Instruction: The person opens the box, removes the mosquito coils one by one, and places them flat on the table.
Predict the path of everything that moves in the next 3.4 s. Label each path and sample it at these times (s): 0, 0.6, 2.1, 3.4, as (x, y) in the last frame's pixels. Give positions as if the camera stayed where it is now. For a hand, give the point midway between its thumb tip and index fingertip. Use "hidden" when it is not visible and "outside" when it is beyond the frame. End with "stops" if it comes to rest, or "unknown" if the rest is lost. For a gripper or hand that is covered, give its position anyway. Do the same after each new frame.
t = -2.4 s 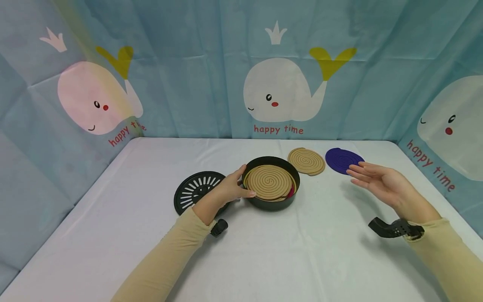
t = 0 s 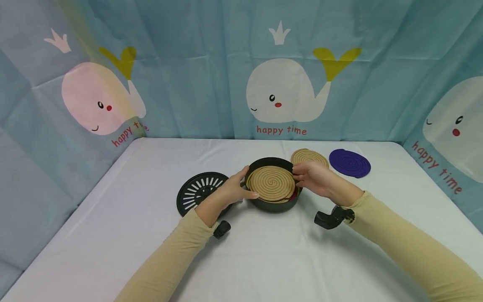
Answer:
tan mosquito coil: (272, 183) (270, 183) (267, 180) (307, 169)
right hand: (291, 166) (291, 167) (275, 172) (320, 163)

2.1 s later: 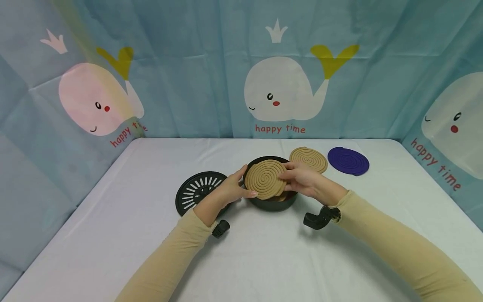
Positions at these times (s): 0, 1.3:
tan mosquito coil: (266, 179) (305, 167)
right hand: (274, 171) (318, 161)

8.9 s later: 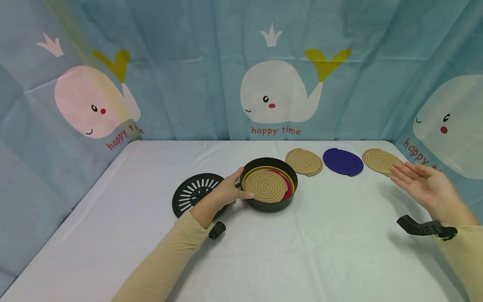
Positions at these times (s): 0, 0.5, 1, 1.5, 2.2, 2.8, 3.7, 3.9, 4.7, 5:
right hand: (411, 158) (394, 160) (378, 161) (358, 162) (335, 163) (315, 162) (289, 165) (285, 162) (279, 162) (281, 161)

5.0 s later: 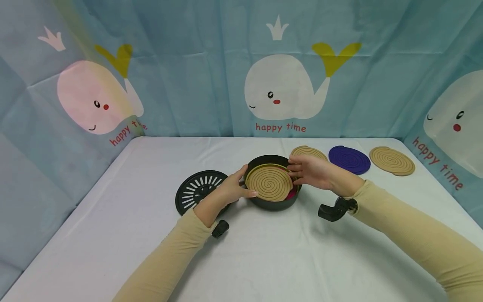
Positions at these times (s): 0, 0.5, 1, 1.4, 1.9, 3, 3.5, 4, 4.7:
tan mosquito coil: (269, 183) (269, 180) (269, 180) (270, 181) (272, 180) (309, 165) (328, 166) (333, 179) (326, 197)
right hand: (286, 159) (280, 162) (269, 164) (266, 169) (270, 167) (316, 150) (332, 154) (338, 166) (333, 185)

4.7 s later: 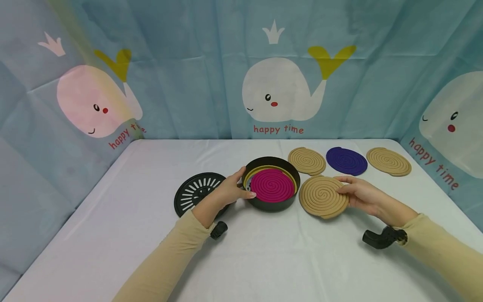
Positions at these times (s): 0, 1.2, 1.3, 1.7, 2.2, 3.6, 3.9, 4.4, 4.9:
right hand: (330, 185) (337, 188) (338, 187) (340, 186) (342, 187) (295, 161) (287, 161) (280, 160) (277, 160)

